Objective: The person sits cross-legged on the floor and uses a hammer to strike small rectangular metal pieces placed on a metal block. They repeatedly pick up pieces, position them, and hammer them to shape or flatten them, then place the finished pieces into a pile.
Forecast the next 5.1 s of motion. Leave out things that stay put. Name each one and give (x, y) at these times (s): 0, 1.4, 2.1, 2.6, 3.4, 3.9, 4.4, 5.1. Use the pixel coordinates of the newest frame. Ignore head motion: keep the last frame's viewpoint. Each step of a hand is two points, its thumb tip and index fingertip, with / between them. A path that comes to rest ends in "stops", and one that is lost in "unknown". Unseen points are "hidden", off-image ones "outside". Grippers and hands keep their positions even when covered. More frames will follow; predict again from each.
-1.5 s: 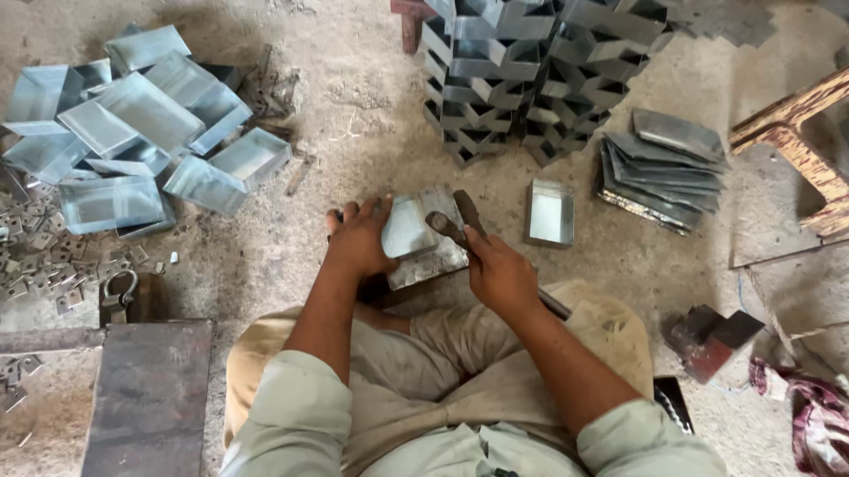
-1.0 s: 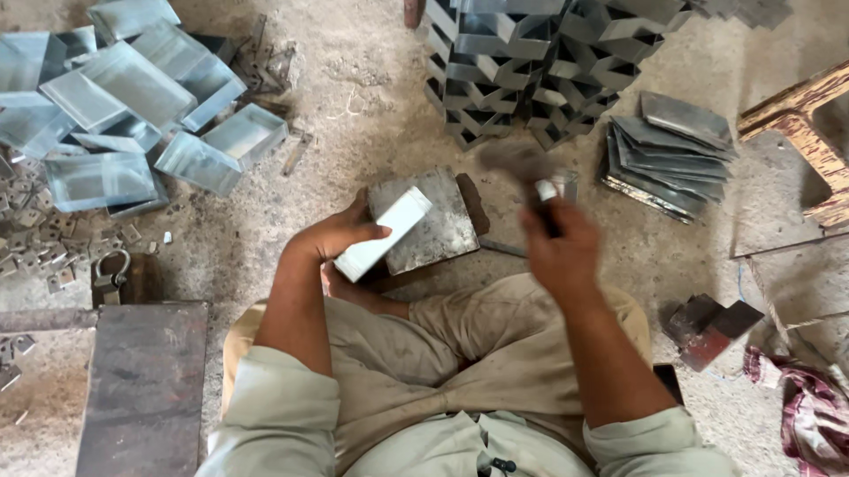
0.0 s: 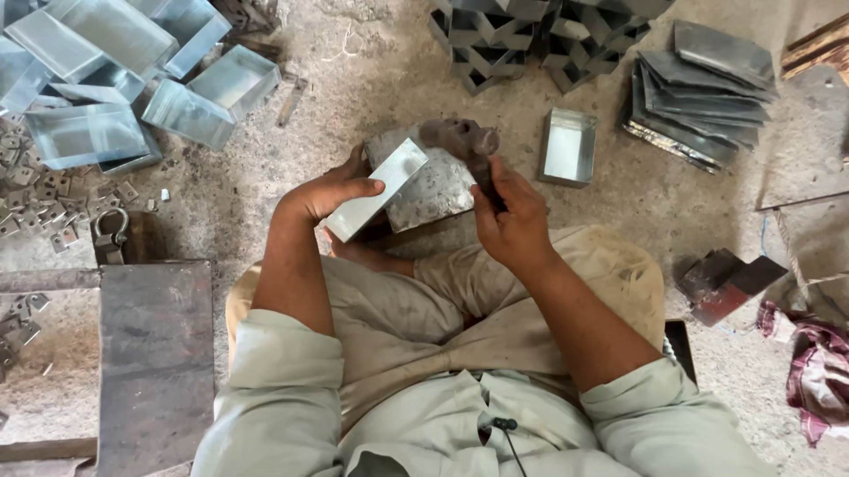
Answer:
ball-peen hammer: (472, 156) (510, 180) (482, 149) (492, 146) (562, 136) (522, 172) (470, 160) (741, 116)
rectangular sheet-metal tray: (377, 189) (392, 194) (401, 172) (403, 166) (416, 179) (411, 176) (385, 189) (413, 134)
left hand: (377, 186)/(359, 147) (368, 169)/(370, 151) (391, 161)/(402, 151) (393, 162)/(405, 150) (408, 231)/(402, 142) (398, 228)/(389, 138) (389, 189)/(361, 148) (421, 195)/(369, 108)
right hand: (471, 194)/(477, 158) (504, 197)/(505, 184) (506, 174)/(514, 151) (492, 184)/(500, 147) (553, 175)/(572, 150) (531, 204)/(544, 203) (494, 193)/(503, 177) (660, 167)/(688, 149)

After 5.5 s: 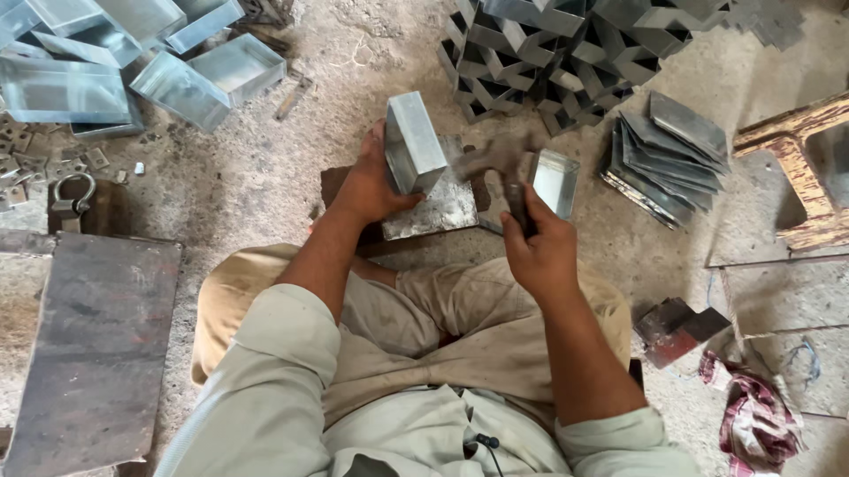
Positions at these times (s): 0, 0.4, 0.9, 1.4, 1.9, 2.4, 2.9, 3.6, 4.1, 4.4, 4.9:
ball-peen hammer: (511, 186) (483, 215) (487, 202) (491, 198) (439, 224) (488, 199) (491, 193) (490, 188) (483, 192) (477, 211) (478, 229)
rectangular sheet-metal tray: (414, 142) (412, 147) (413, 172) (401, 162) (403, 161) (407, 160) (380, 136) (383, 133) (377, 132) (384, 135) (168, 21)
left hand: (421, 199)/(378, 115) (416, 194)/(367, 106) (415, 179)/(360, 135) (363, 168)/(365, 159) (365, 168)/(366, 162) (435, 186)/(384, 120) (394, 146)/(320, 122) (401, 143)/(337, 124) (396, 134)/(333, 128) (420, 167)/(355, 100) (205, 84)/(183, 35)
right hand: (506, 213)/(522, 183) (481, 239)/(493, 209) (485, 235)/(498, 201) (488, 232)/(499, 199) (457, 251)/(453, 220) (490, 235)/(499, 210) (493, 232)/(510, 196) (486, 224)/(499, 196) (481, 221)/(493, 195) (479, 233)/(493, 209) (480, 227)/(493, 212)

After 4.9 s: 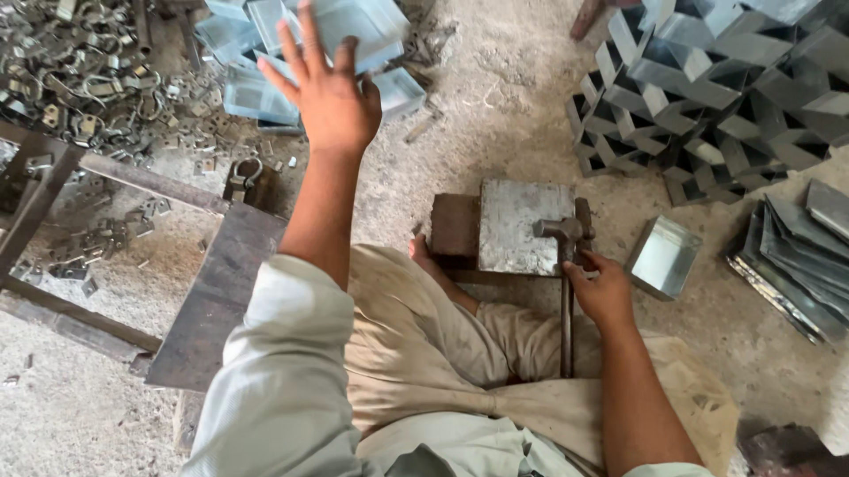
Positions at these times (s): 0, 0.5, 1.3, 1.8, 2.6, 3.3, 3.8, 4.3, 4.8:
ball-peen hammer: (566, 262) (558, 266) (558, 266) (580, 267) (687, 230) outside (587, 148) (640, 137) (654, 237)
rectangular sheet-metal tray: (356, 29) outside stops
rectangular sheet-metal tray: (665, 257) (653, 247) (654, 220) (511, 184) (539, 201) (560, 204) (552, 204) (556, 201) (527, 235)
left hand: (365, 82)/(360, 41) (495, 200)/(488, 170) (508, 191)/(499, 169) (478, 179)/(479, 144) (523, 193)/(535, 189) (526, 194)/(520, 180) (527, 196)/(520, 180) (524, 195)/(516, 179) (511, 205)/(509, 197)
right hand: (568, 262)/(585, 251) (670, 240)/(687, 233) (634, 228)/(696, 230) (567, 271)/(614, 242) (660, 249)/(672, 233) (769, 186)/(800, 166) (579, 191)/(592, 146) (613, 178)/(651, 138) (630, 258)/(633, 252)

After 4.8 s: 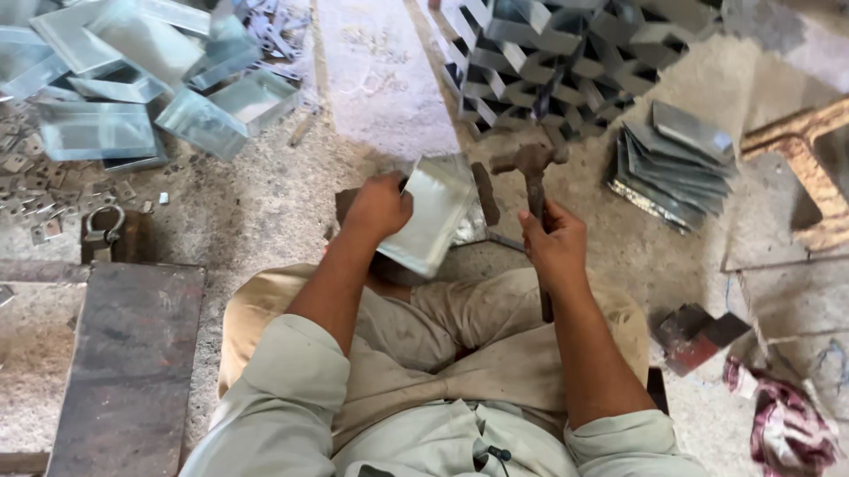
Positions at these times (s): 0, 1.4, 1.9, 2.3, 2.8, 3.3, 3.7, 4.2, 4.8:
ball-peen hammer: (535, 186) (533, 176) (537, 175) (523, 213) (534, 215) (755, 189) (501, 188) (609, 165) (442, 132)
rectangular sheet-metal tray: (424, 216) (436, 171) (432, 156) (423, 188) (406, 196) (421, 194) (425, 189) (449, 184) (443, 184)
left hand: (405, 189)/(401, 181) (444, 215)/(405, 137) (451, 209)/(400, 128) (433, 228)/(404, 143) (384, 186)/(334, 155) (417, 181)/(423, 167) (424, 180)/(428, 173) (417, 191)/(418, 168) (418, 178)/(409, 168)
right hand: (521, 210)/(522, 204) (531, 209)/(548, 180) (569, 204)/(563, 191) (516, 222)/(514, 231) (522, 222)/(522, 228) (685, 210)/(722, 191) (532, 217)/(537, 183) (593, 192)/(621, 162) (459, 175)/(459, 128)

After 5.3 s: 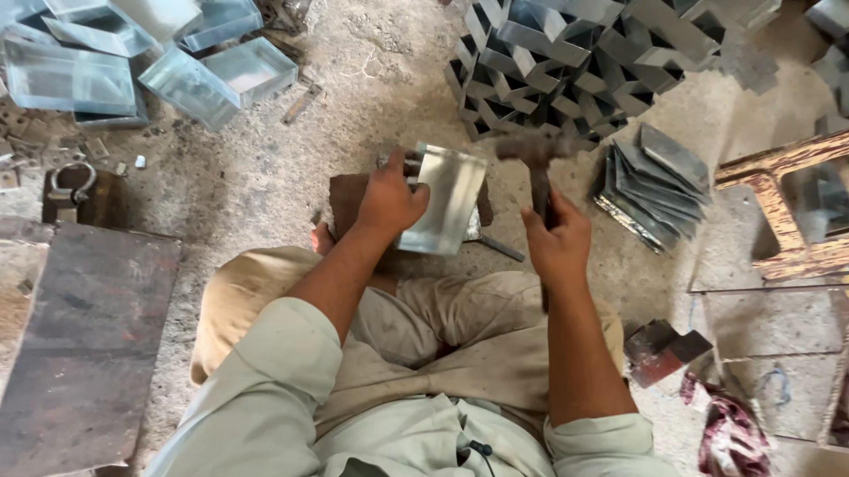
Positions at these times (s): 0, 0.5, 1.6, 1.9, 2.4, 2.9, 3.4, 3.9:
ball-peen hammer: (539, 175) (583, 190) (777, 252) (588, 188) (604, 187) (516, 211) (468, 206) (479, 225)
rectangular sheet-metal tray: (440, 199) (415, 191) (432, 160) (423, 159) (426, 157) (408, 175) (406, 179) (401, 187)
left hand: (418, 184)/(411, 165) (425, 225)/(400, 151) (447, 216)/(409, 136) (444, 214)/(401, 134) (441, 214)/(398, 138) (410, 219)/(386, 141) (403, 226)/(393, 141) (396, 235)/(390, 149)
right hand: (522, 209)/(535, 183) (552, 228)/(574, 199) (731, 231)/(752, 216) (557, 228)/(574, 200) (547, 227)/(576, 193) (513, 243)/(529, 205) (474, 232)/(481, 198) (474, 246)/(484, 223)

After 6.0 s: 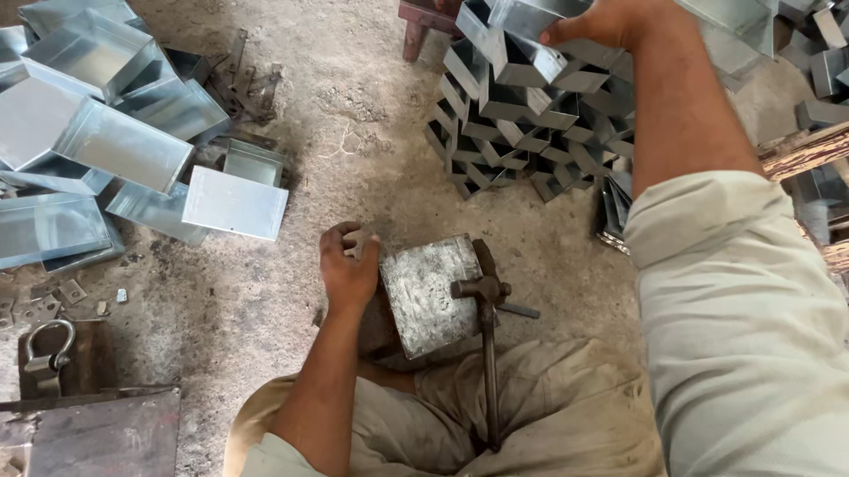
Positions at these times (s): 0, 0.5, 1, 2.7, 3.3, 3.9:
ball-peen hammer: (487, 325) (487, 325) (488, 310) (526, 275) (530, 270) (508, 282)
rectangular sheet-metal tray: (533, 19) (466, 185) (451, 264) (434, 259) (428, 257) (422, 279)
left hand: (374, 238)/(358, 226) (336, 232)/(372, 237) (401, 271)/(415, 239) (423, 255)/(427, 246) (417, 252)/(421, 245) (410, 258)/(400, 237)
right hand: (548, 43)/outside (502, 228)/(496, 230) (480, 324)/(497, 296) (551, 288)/(566, 265) (522, 293)/(536, 261) (510, 302)/(512, 276)

